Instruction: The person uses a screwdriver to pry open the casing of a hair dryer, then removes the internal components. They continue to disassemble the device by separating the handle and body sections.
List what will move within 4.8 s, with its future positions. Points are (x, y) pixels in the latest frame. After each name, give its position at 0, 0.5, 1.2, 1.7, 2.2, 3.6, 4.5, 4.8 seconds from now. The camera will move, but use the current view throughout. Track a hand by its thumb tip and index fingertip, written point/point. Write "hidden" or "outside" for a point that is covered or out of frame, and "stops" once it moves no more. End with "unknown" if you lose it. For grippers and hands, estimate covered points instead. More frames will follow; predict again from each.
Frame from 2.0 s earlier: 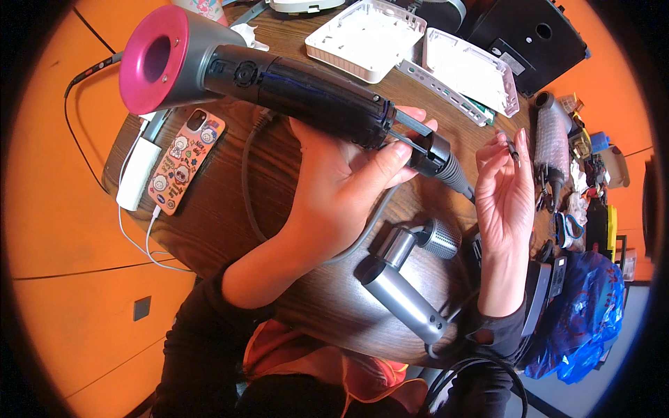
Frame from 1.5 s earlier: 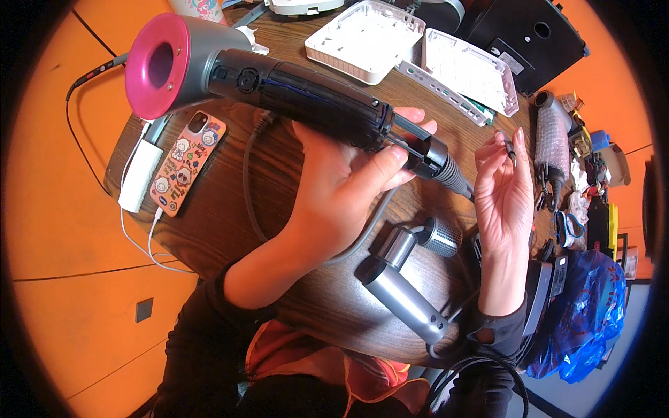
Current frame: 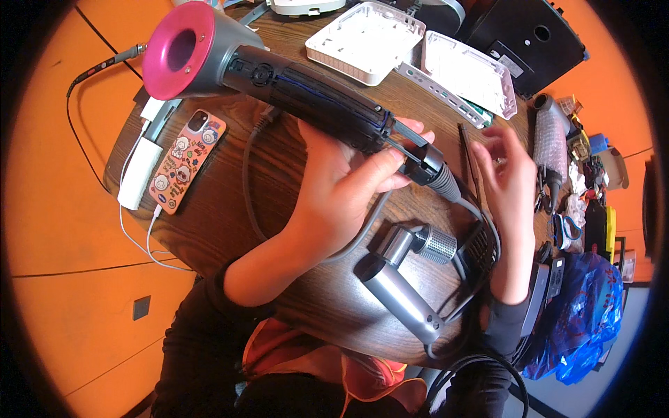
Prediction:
pink and grey hair dryer with cord: (298, 92) (322, 80) (319, 99) (301, 115) (306, 107) (315, 357) (356, 393) (350, 394)
silver tubular handle sleeve: (400, 299) (400, 299) (400, 299) (400, 299) (400, 299) (400, 299) (394, 314) (411, 316)
left hand: (390, 153)/(401, 114) (409, 161)/(399, 97) (337, 91)/(380, 77) (367, 125)/(365, 98) (366, 109)/(388, 96) (369, 341)/(350, 340) (381, 373)/(380, 374) (401, 365)/(386, 375)
right hand: (470, 152)/(483, 138) (430, 177)/(457, 141) (437, 181)/(453, 132) (424, 185)/(449, 129) (425, 176)/(456, 141) (481, 358)/(516, 327) (400, 341)/(419, 329) (436, 348)/(453, 336)

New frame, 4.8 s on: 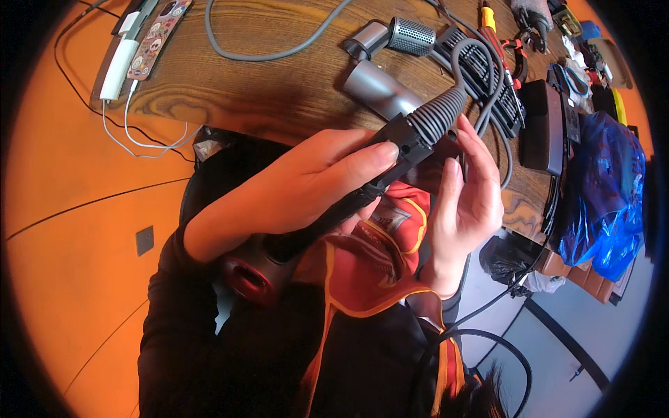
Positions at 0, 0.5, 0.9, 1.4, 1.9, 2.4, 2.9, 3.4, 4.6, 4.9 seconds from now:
pink and grey hair dryer with cord: (329, 214) (330, 219) (329, 216) (331, 211) (331, 214) (330, 217) (334, 217) (333, 217) (341, 199) (344, 196)
left hand: (390, 146)/(380, 186) (400, 149)/(403, 173) (395, 137)/(390, 173) (387, 129)/(384, 175) (387, 134)/(389, 172) (384, 157)/(388, 176) (380, 169)/(379, 183) (390, 164)/(385, 166) (401, 200)/(387, 172) (407, 230)/(386, 181)
right hand: (444, 158)/(459, 129) (422, 157)/(428, 111) (421, 145)/(417, 114) (420, 144)/(418, 112) (424, 150)/(418, 124) (457, 157)/(439, 106) (434, 153)/(425, 115) (430, 166)/(426, 114) (421, 196)/(425, 142) (409, 211)/(420, 153)

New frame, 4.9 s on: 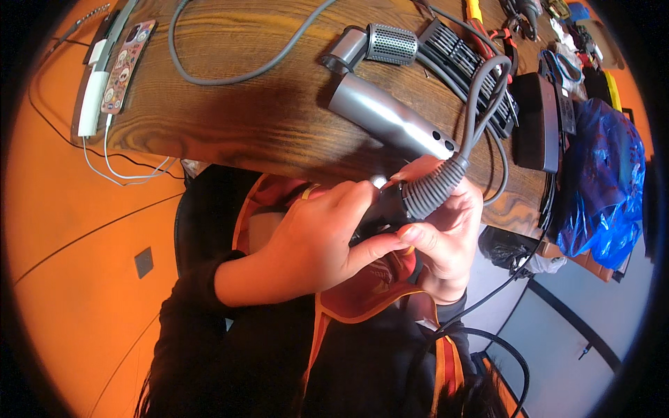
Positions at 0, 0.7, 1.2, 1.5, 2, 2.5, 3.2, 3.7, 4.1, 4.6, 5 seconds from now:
pink and grey hair dryer with cord: (329, 225) (292, 222) (284, 189) (282, 193) (280, 201) (283, 200) (295, 154) (325, 141) (320, 138) (318, 141) (317, 142)
silver tubular handle sleeve: (391, 118) (393, 123) (387, 83) stops
tiny brass-coloured metal part: hidden hidden hidden hidden hidden hidden (402, 49) (383, 73) (384, 75) (381, 71) (373, 71)
left hand: (398, 249)/(373, 202) (330, 207)/(328, 194) (315, 169)/(314, 159) (314, 169)/(314, 157) (305, 152)/(314, 157) (304, 150)/(310, 156) (311, 89)/(319, 116) (345, 22)/(378, 63) (333, 34)/(366, 73) (324, 36)/(363, 78) (323, 37)/(365, 87)
right hand: (396, 241)/(406, 174) (454, 128)/(458, 115) (437, 92)/(432, 86) (435, 96)/(433, 88) (439, 80)/(439, 73) (407, 75)/(406, 63) (410, 49)/(408, 47) (392, 70)/(387, 65) (389, 73)/(386, 69) (392, 76)/(399, 66) (386, 78)/(390, 66)

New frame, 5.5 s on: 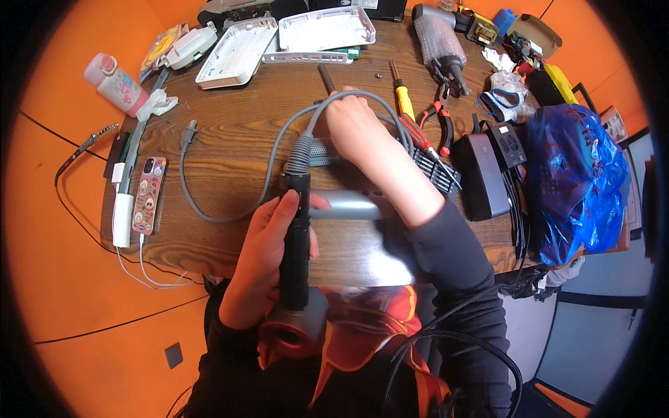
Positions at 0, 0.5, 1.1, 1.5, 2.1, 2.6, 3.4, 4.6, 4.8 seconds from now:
pink and grey hair dryer with cord: (296, 258) (296, 259) (295, 267) (297, 269) (330, 282) (329, 279) (329, 278) (325, 281) (322, 281)
dark grey precision screwdriver: (331, 88) (330, 85) (356, 164) (364, 170) (437, 155) (402, 207) (426, 194) (421, 208) (390, 204)
silver tubular handle sleeve: (343, 204) (343, 204) (343, 204) (343, 204) (343, 204) (343, 204) (343, 204) (343, 204) (310, 197)
short shiny metal collar: (292, 174) (292, 174) (292, 174) (292, 174) (292, 174) (292, 174) (292, 174) (292, 174) (263, 174)
tiny brass-coloured metal part: hidden hidden (337, 198) (333, 203) (374, 189) (351, 240) (358, 241) (357, 243) (350, 242)
black screwdriver bit case: (429, 169) (429, 169) (429, 169) (429, 169) (429, 169) (429, 169) (429, 169) (400, 160) (411, 164)
left hand: (287, 187)/(323, 206) (291, 192)/(326, 208) (289, 193)/(333, 206) (291, 200)/(329, 211) (309, 237)/(334, 245) (327, 246)/(342, 240) (351, 243)/(352, 242) (348, 249)/(350, 252) (343, 247)/(343, 247)
right hand: (339, 121)/(336, 106) (335, 94)/(339, 95) (348, 195)/(371, 185) (346, 202)/(378, 192) (383, 188)/(417, 189) (363, 240)/(390, 243) (410, 211)/(400, 225) (413, 175)/(428, 173) (376, 178)/(389, 175)

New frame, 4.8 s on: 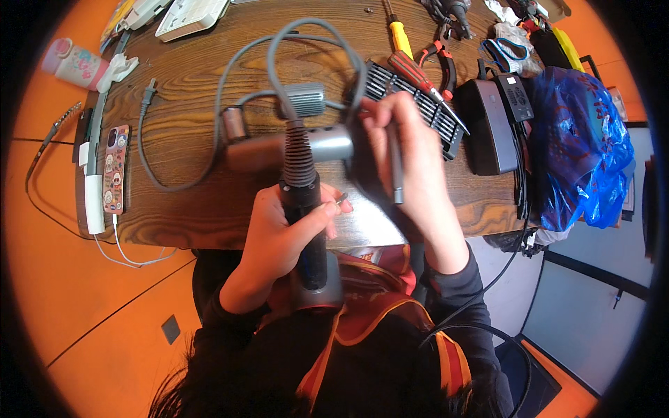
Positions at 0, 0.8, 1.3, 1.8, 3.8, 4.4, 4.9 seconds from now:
pink and grey hair dryer with cord: (310, 248) (306, 250) (303, 247) (302, 245) (290, 246) (284, 246) (283, 252)
dark grey precision screwdriver: (395, 157) (451, 174) (434, 119) (421, 131) (434, 136) (430, 134) (436, 136)
perforated metal filter cylinder: (302, 101) (284, 89) stops
short shiny metal collar: (234, 124) (240, 105) stops
tiny brass-coloured metal part: (342, 199) (331, 205) (328, 212) (326, 217) (324, 219) (318, 245) (317, 260)
black screwdriver bit case: (414, 108) (405, 103) (399, 96) (390, 97) (392, 92) stops
left hand: (333, 205)/(334, 206) (327, 210)/(335, 206) (320, 218)/(325, 217) (319, 223)/(320, 224) (317, 225)/(316, 219) (312, 258)/(306, 251) (316, 267)/(310, 262)
right hand: (370, 122)/(386, 119) (405, 147)/(436, 154) (421, 105)/(423, 100) (418, 126)/(417, 122) (435, 122)/(425, 113) (437, 121)/(419, 109) (433, 128)/(422, 114)

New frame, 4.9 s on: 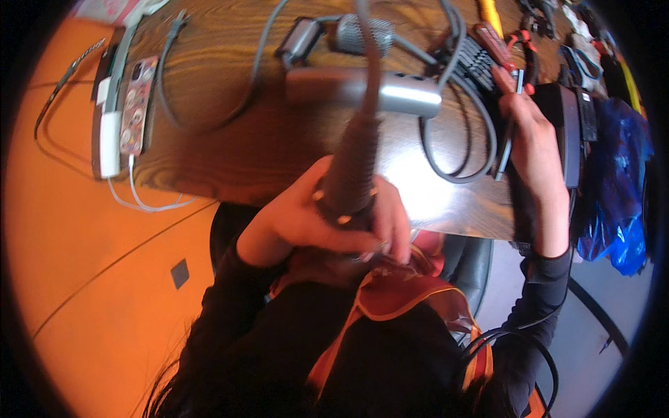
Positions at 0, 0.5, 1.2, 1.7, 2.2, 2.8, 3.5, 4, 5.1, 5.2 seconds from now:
pink and grey hair dryer with cord: (343, 228) (325, 224) (318, 249) (320, 251) (329, 241) (337, 222) (346, 232) stops
dark grey precision screwdriver: (510, 127) (543, 143) (542, 155) (548, 159) (557, 147) (622, 157) (626, 156) (625, 157) (608, 150) (584, 148)
tiny brass-coloured metal part: (383, 245) (368, 262) (371, 278) (372, 280) (374, 271) (370, 252) (377, 262) stops
black screwdriver bit case: (476, 65) (487, 79) (482, 106) stops
red-handled screwdriver: (503, 59) (508, 65) (509, 103) stops
left hand: (381, 253)/(373, 245) (343, 248)/(357, 267) (332, 275)/(358, 283) (350, 281)/(362, 282) (337, 276)/(367, 276) (372, 265)/(361, 249) (334, 276)/(373, 263) (352, 282)/(374, 263) (333, 276)/(372, 262) (337, 275)/(373, 265)
right hand: (507, 118)/(502, 101) (521, 110)/(545, 122) (526, 128)/(541, 125) (525, 124)/(542, 125) (530, 104)/(553, 115) (639, 155)/(622, 113) (637, 154)/(622, 158) (638, 156)/(623, 156) (626, 135)/(607, 95) (572, 84)/(561, 72)

